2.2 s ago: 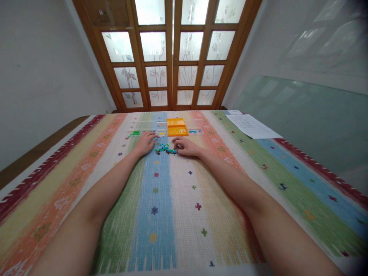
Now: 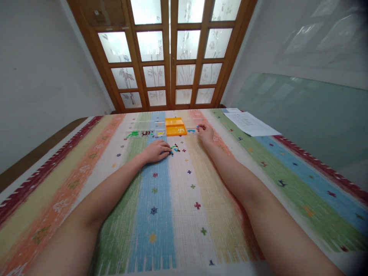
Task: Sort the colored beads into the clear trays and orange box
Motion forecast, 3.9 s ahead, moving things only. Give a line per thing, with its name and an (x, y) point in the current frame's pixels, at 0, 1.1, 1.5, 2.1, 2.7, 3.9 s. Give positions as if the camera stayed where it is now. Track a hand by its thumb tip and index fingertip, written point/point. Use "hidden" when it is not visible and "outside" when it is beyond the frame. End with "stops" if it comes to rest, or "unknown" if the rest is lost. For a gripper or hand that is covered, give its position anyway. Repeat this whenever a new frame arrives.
small green bead: hidden (166, 143) (163, 141) (135, 130) hidden hidden
left hand: (169, 153)/(174, 154) (166, 146)/(167, 144) (163, 142)/(165, 142) (136, 134)/(137, 128) (153, 137)/(155, 136) (140, 133)/(141, 131)
right hand: (200, 128)/(198, 126) (195, 128)/(193, 129) (194, 130)/(191, 129) (193, 131)/(190, 130) (192, 131)/(189, 131) (186, 135)/(182, 135)

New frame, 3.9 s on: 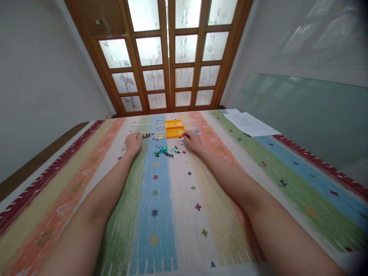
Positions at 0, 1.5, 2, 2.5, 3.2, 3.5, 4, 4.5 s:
left hand: (140, 136)/(142, 134) (139, 137)/(139, 135) (129, 137)/(127, 131) (154, 144)/(156, 142) (159, 148)/(160, 149) (160, 148)/(160, 149) (167, 148)/(167, 149) (167, 148)/(167, 149)
right hand: (186, 137)/(182, 137) (185, 138)/(181, 138) (185, 138)/(181, 138) (185, 138)/(181, 138) (182, 141)/(178, 141) (176, 146)/(175, 147) (171, 148)/(170, 149) (171, 149)/(170, 149)

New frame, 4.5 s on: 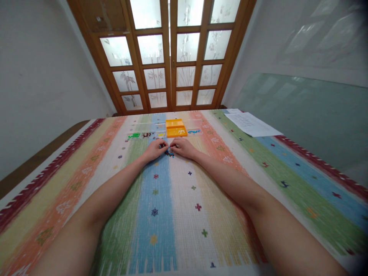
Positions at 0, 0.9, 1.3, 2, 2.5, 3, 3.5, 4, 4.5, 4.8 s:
small blue bead: (170, 147) (192, 130) (197, 129) hidden hidden hidden hidden hidden hidden hidden
left hand: (168, 147)/(168, 148) (159, 145)/(161, 145) (157, 145)/(161, 145) (165, 148)/(168, 148) stops
right hand: (172, 148)/(171, 149) (194, 131)/(193, 131) (198, 130)/(197, 129) (191, 134)/(188, 134) (190, 135)/(187, 134) (189, 135)/(187, 134) (189, 135)/(186, 135) stops

